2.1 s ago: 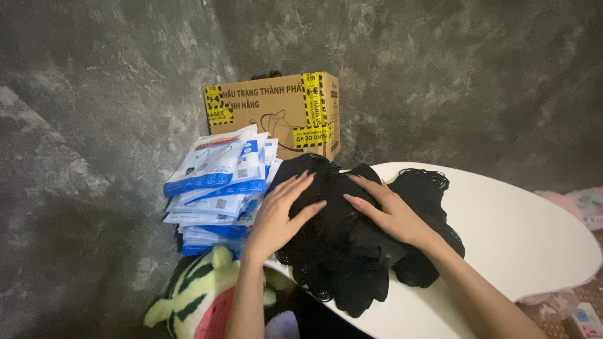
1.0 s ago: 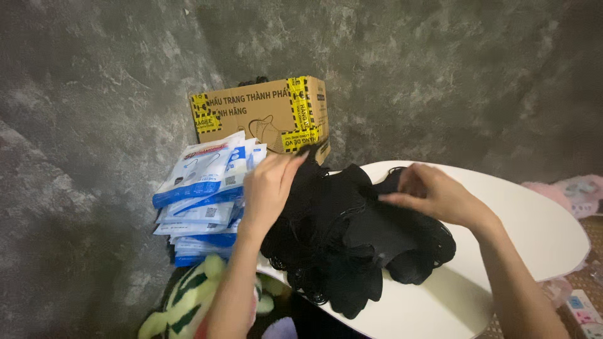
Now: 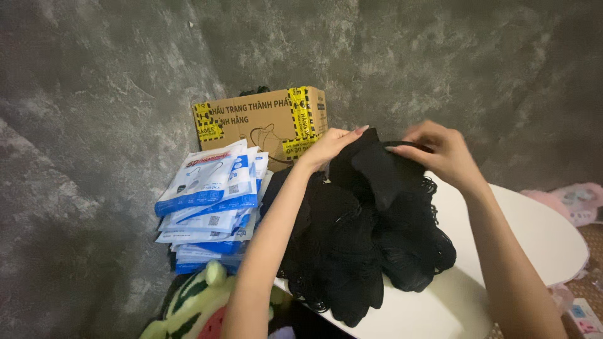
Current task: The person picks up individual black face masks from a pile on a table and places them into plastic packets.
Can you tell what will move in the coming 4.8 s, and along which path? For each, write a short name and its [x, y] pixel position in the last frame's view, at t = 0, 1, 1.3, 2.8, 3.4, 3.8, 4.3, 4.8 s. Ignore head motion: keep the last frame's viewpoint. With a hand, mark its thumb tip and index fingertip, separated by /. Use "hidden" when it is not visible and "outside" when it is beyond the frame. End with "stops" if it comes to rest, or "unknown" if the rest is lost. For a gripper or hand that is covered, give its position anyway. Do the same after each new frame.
stack of black face masks: [369, 162] [375, 112] [371, 113] [366, 142] [307, 121] [310, 131] [305, 126] [345, 147]
black face mask: hidden hidden hidden hidden hidden [336, 195] [375, 145] hidden
left hand: [364, 128]/[362, 145] [354, 116]/[355, 105] [356, 114]/[353, 98] [350, 136]/[362, 106] [288, 127]/[293, 124] [288, 129]/[297, 128] [287, 128]/[279, 136] [330, 150]/[335, 150]
right hand: [394, 151]/[401, 144] [377, 165]/[383, 151] [399, 146]/[397, 124] [375, 137]/[383, 132] [365, 153]/[365, 155] [350, 195]/[361, 186] [396, 140]/[402, 132] [368, 141]/[378, 138]

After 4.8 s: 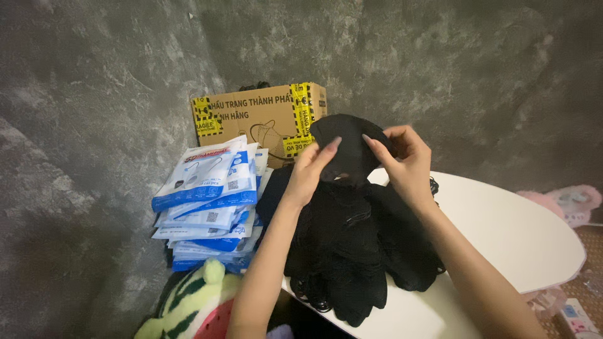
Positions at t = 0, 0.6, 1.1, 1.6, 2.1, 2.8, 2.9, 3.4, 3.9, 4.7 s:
stack of black face masks: [347, 146] [307, 126] [301, 125] [287, 124] [356, 152] [358, 151] [357, 151] [323, 133] [308, 129] [293, 126]
black face mask: hidden [331, 197] [357, 188] [385, 149] [375, 144] hidden hidden hidden hidden hidden
black face mask: hidden hidden hidden hidden hidden hidden hidden hidden [340, 195] [371, 173]
left hand: [331, 149]/[336, 149] [286, 136]/[284, 128] [281, 134]/[278, 124] [272, 135]/[270, 125] [328, 150]/[344, 147] [337, 157]/[340, 147] [329, 151]/[337, 156] [310, 133]/[305, 141] [299, 129]/[291, 120] [283, 131]/[279, 130]
right hand: [370, 141]/[380, 138] [346, 198]/[361, 197] [374, 175]/[372, 163] [417, 133]/[417, 123] [401, 134]/[407, 126] [392, 137]/[397, 128] [391, 138]/[397, 129] [385, 136]/[398, 133] [360, 193]/[361, 182] [389, 174]/[384, 153]

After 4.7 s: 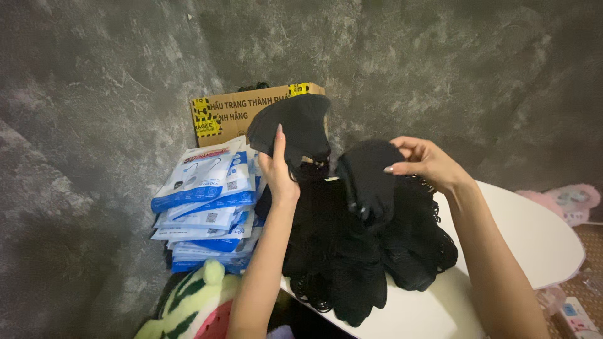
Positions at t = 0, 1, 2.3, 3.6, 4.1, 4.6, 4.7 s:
stack of black face masks: [290, 127] [375, 156] [363, 147] [366, 144] [362, 147] [368, 132] [378, 141]
black face mask: [369, 174] [408, 154] [391, 127] hidden hidden hidden hidden
left hand: [281, 132]/[277, 131] [377, 160]/[380, 133] [348, 142]/[361, 143] [383, 140]/[364, 81] [363, 126]/[362, 117] [357, 120]/[364, 113] [361, 128]/[368, 122]
right hand: [387, 174]/[382, 153] [405, 153]/[413, 148] [394, 138]/[397, 123] [379, 146]/[365, 147] [374, 145]/[366, 150] [394, 150]/[436, 97] [396, 162]/[432, 94]

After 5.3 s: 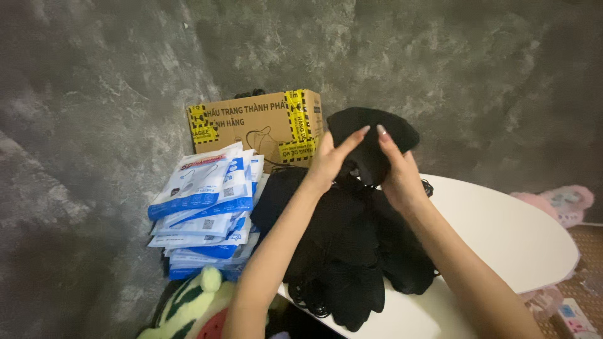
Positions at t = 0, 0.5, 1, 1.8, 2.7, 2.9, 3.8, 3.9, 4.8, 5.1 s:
stack of black face masks: [371, 139] [359, 151] [357, 144] [354, 142] [374, 138] [375, 135] [370, 137] [385, 132] [400, 142] [412, 131]
blue and white plastic packet: [195, 181] [195, 181] [195, 181] [195, 181] [195, 181] [195, 181] [239, 91] [290, 84] [343, 125] [343, 106]
left hand: [359, 134]/[353, 121] [352, 143]/[350, 107] [338, 136]/[344, 92] [348, 125]/[358, 118] [311, 123]/[284, 99] [244, 152]/[207, 122] [236, 125]/[230, 108] [278, 95]/[271, 100] [311, 124]/[314, 128] [301, 114]/[307, 116]
right hand: [381, 137]/[379, 120] [367, 131]/[354, 129] [359, 129]/[358, 122] [356, 151]/[362, 114] [378, 130]/[375, 123] [381, 126]/[377, 120] [379, 129]/[374, 122] [395, 128]/[382, 121] [400, 138]/[405, 119] [411, 127]/[421, 110]

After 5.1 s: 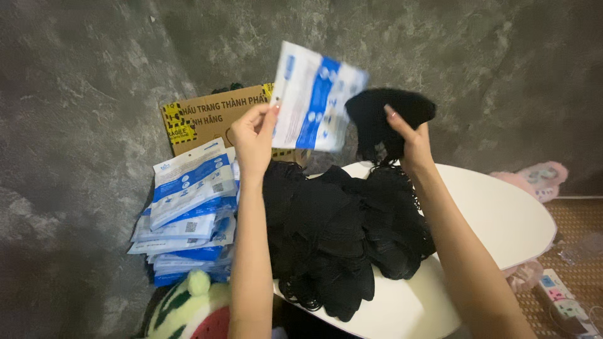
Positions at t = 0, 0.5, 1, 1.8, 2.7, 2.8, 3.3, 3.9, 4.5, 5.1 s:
stack of black face masks: [388, 121] [368, 125] [374, 126] [368, 123] [370, 123] [369, 123] [375, 118] [347, 138] [345, 139] [336, 135]
blue and white plastic packet: [317, 99] [325, 108] [335, 101] [321, 93] [322, 91] [327, 88] [358, 62] [319, 91] [323, 82] [307, 80]
left hand: [276, 109]/[282, 111] [341, 128]/[342, 112] [342, 131]/[350, 123] [319, 136]/[313, 107] [327, 142]/[333, 109] [327, 144]/[338, 111] [360, 148]/[359, 119] [321, 114]/[320, 114] [327, 103]/[320, 111] [314, 102]/[306, 108]
right hand: [386, 117]/[396, 99] [353, 120]/[354, 112] [360, 129]/[365, 124] [361, 121]/[364, 103] [365, 122]/[370, 102] [359, 119]/[360, 104] [368, 121]/[374, 95] [344, 151]/[319, 136] [341, 147]/[323, 139] [342, 146]/[325, 138]

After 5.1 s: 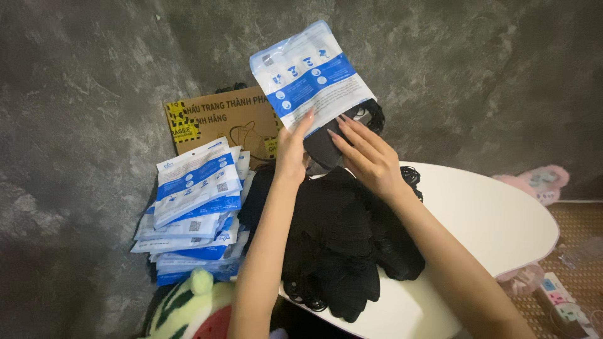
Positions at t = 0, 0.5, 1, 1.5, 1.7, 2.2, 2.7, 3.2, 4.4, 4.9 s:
blue and white plastic packet: [311, 80] [350, 107] [346, 103] [329, 99] [323, 94] [479, 100] [522, 227] [545, 235] stops
stack of black face masks: hidden hidden hidden hidden hidden [394, 188] [394, 188] [394, 188] [417, 163] [350, 147]
left hand: [318, 102]/[309, 108] [361, 141]/[354, 120] [342, 114]/[344, 110] [336, 122]/[333, 115] [335, 120]/[329, 112] [350, 131]/[355, 121] [342, 134]/[351, 129] [330, 129]/[337, 126] [350, 140]/[342, 123] [365, 144]/[339, 96]
right hand: [344, 146]/[328, 137] [368, 135]/[361, 135] [365, 135]/[361, 143] [369, 130]/[365, 121] [384, 106]/[400, 96] [499, 148]/[486, 115] [510, 274]/[514, 222] [452, 249]/[450, 198] [438, 158]/[433, 162] [368, 139]/[351, 139]

